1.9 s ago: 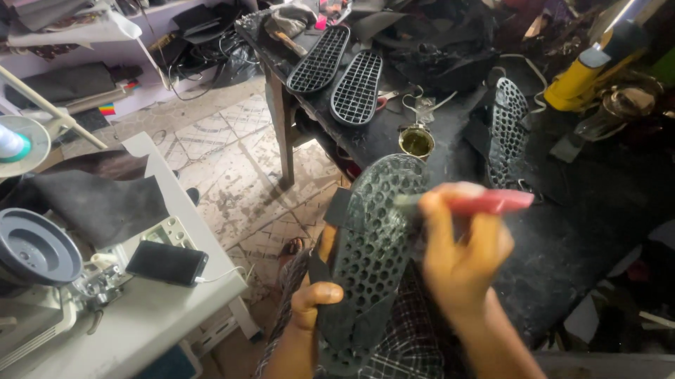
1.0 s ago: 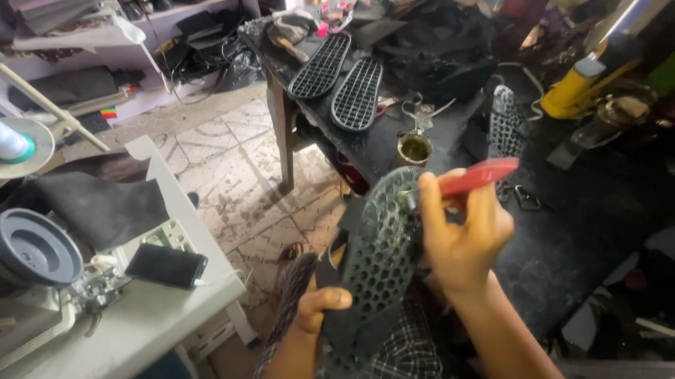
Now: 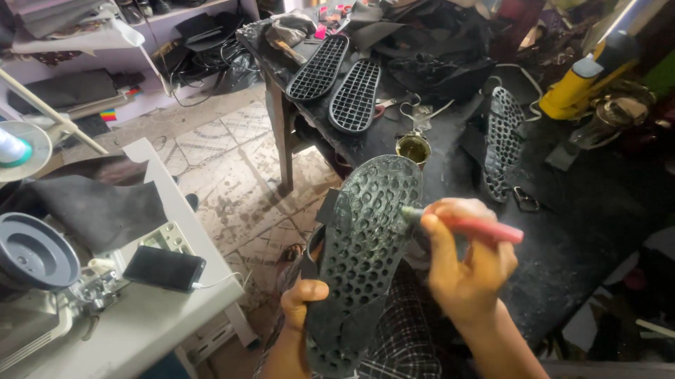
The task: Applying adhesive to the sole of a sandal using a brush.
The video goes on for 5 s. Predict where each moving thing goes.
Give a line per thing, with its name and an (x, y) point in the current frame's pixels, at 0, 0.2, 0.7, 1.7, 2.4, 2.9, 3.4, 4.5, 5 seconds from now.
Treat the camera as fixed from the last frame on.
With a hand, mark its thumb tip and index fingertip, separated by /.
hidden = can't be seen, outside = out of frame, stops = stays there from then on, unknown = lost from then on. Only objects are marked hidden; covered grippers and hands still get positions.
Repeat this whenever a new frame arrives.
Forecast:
black sandal with perforated sole: (362, 263) (355, 259) (360, 265) (359, 257) (344, 262) (346, 263) (342, 265) (344, 261) (355, 261)
red-handled brush: (462, 224) (405, 280) (435, 264) (470, 197) (413, 137) (410, 139) (433, 122) hidden hidden
left hand: (318, 284)/(346, 223) (315, 281)/(341, 222) (321, 281)/(348, 221) (323, 274)/(345, 214) (310, 271)/(334, 244) (312, 272)/(341, 246) (309, 272)/(336, 238) (314, 266)/(341, 252) (322, 263)/(347, 239)
right hand: (422, 221)/(432, 220) (386, 260)/(404, 257) (406, 245)/(420, 244) (442, 200)/(443, 204) (405, 146)/(417, 140) (400, 149)/(413, 143) (429, 118)/(435, 119) outside/(594, 2) (635, 29)/(608, 48)

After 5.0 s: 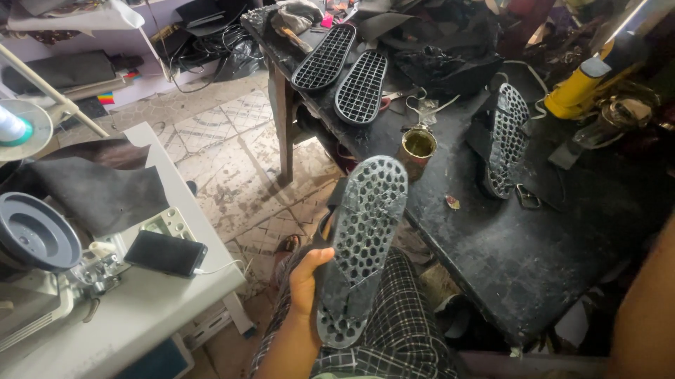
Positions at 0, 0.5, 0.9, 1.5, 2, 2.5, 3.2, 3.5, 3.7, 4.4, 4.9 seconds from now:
black sandal with perforated sole: (360, 251) (371, 258) (367, 257) (367, 259) (362, 255) (359, 253) (364, 251) (361, 250) (360, 246) stops
red-handled brush: hidden (430, 185) (414, 237) (431, 179) (409, 220) (404, 235) (406, 211) (411, 216) (387, 253) (382, 276) (391, 266)
left hand: (327, 251)/(352, 229) (338, 254)/(362, 214) (330, 249)/(357, 223) (333, 257)/(357, 218) (327, 250)/(355, 239) (316, 233)/(351, 207) (322, 234)/(350, 210) (319, 231)/(354, 204) (312, 230)/(342, 204) (313, 228)/(348, 203) (312, 225)/(351, 201)
right hand: (672, 18)/(640, 38) (414, 180)/(419, 176) (386, 234)/(387, 233) (403, 181)/(406, 178) (375, 221)/(382, 222) (371, 228)/(380, 225) (373, 207)/(382, 207) (379, 211)/(385, 209) (352, 249)/(365, 245) (347, 276)/(358, 261) (352, 260)/(365, 248)

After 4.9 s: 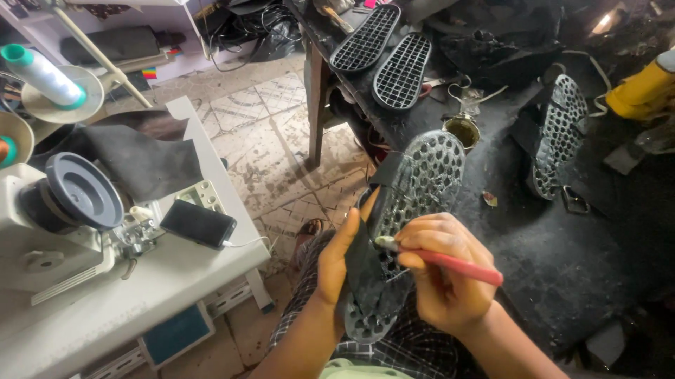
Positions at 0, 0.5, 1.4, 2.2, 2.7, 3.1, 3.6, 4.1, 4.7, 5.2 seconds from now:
black sandal with perforated sole: (401, 234) (394, 230) (379, 229) (382, 237) (389, 239) (381, 236) (379, 228) (379, 231) (379, 222) (379, 219)
red-handled brush: (438, 259) (424, 274) (411, 268) (461, 232) (436, 238) (448, 230) (442, 253) (456, 244) (534, 224) (478, 254)
left hand: (352, 209)/(392, 190) (342, 203)/(385, 182) (331, 202)/(369, 180) (331, 207)/(370, 191) (343, 204)/(383, 187) (336, 202)/(377, 184) (327, 202)/(363, 189) (328, 205)/(369, 193) (324, 201)/(373, 194) (323, 202)/(368, 183)
right hand: (395, 248)/(411, 238) (390, 264)/(401, 258) (384, 260)/(396, 256) (434, 227)/(436, 233) (421, 236)/(417, 232) (432, 228)/(435, 230) (419, 244)/(432, 239) (425, 240)/(428, 235) (499, 216)/(496, 214) (439, 229)/(455, 226)

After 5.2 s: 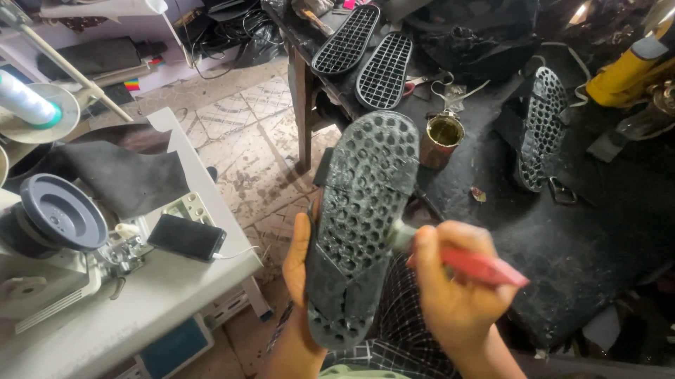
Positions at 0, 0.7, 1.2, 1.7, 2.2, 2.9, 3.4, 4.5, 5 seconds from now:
black sandal with perforated sole: (360, 228) (362, 235) (354, 232) (364, 239) (367, 241) (355, 235) (334, 232) (338, 241) (341, 238)
red-handled brush: (459, 258) (479, 219) (445, 259) (455, 241) (466, 222) (449, 254) hidden (466, 113) (492, 127)
left hand: (302, 214)/(345, 192) (305, 220)/(346, 198) (300, 219)/(336, 196) (309, 223)/(352, 207) (310, 223)/(344, 199) (302, 218)/(339, 192) (309, 211)/(345, 193) (291, 219)/(334, 204) (295, 219)/(333, 205)
right hand: (420, 235)/(434, 231) (440, 200)/(450, 199) (411, 240)/(420, 239) (422, 217)/(434, 216) (430, 204)/(439, 205) (433, 232)/(431, 236) (653, 64)/(631, 80) (459, 110)/(467, 111) (492, 112)/(495, 126)

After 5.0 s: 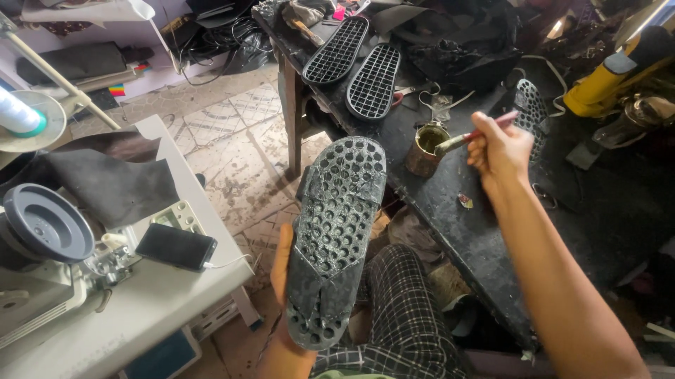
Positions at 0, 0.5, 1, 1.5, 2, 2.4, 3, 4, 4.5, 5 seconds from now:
black sandal with perforated sole: (334, 241) (345, 240) (345, 239) (339, 237) (334, 235) (341, 242) (350, 244) (350, 248) (344, 242) (347, 240)
red-handled brush: (477, 133) (617, 52) (432, 215) (431, 225) (417, 257) (468, 210) (415, 227) (369, 297) (596, 99) (443, 123)
left hand: (288, 222)/(326, 208) (296, 220)/(344, 202) (296, 226)/(340, 212) (289, 224)/(333, 206) (285, 221)/(334, 203) (291, 226)/(334, 212) (299, 228)/(340, 215) (306, 222)/(342, 210) (305, 218)/(344, 206) (303, 229)/(330, 218)
right hand: (476, 117)/(480, 131) (651, 59)/(616, 87) (412, 198)/(415, 208) (411, 209)/(409, 217) (404, 238)/(404, 238) (452, 200)/(446, 199) (399, 227)/(399, 225) (378, 275)/(370, 292) (623, 107)/(605, 114) (439, 121)/(444, 122)

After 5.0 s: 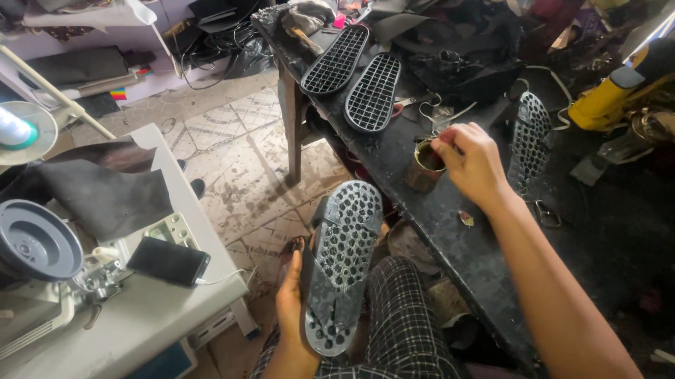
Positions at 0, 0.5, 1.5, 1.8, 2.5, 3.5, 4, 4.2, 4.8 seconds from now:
black sandal with perforated sole: (342, 265) (342, 268) (337, 270) (336, 272) (351, 243) (349, 246) (364, 247) (359, 247) (356, 246)
red-handled brush: (443, 142) (436, 151) (486, 122) (488, 133) (423, 273) (371, 331) (388, 272) (380, 302) (393, 289)
left hand: (295, 254)/(324, 241) (295, 258)/(328, 245) (294, 265)/(324, 252) (291, 267)/(320, 254) (303, 239)/(339, 229) (305, 245)/(339, 232) (316, 247)/(347, 234) (311, 251)/(341, 237) (308, 247)/(335, 213)
right hand: (439, 141)/(445, 142) (433, 148)/(435, 144) (498, 103)/(491, 111) (503, 120)/(500, 132) (404, 266)/(399, 265) (343, 315)/(350, 312) (353, 272)/(363, 270) (346, 289)/(357, 284) (356, 285)/(366, 278)

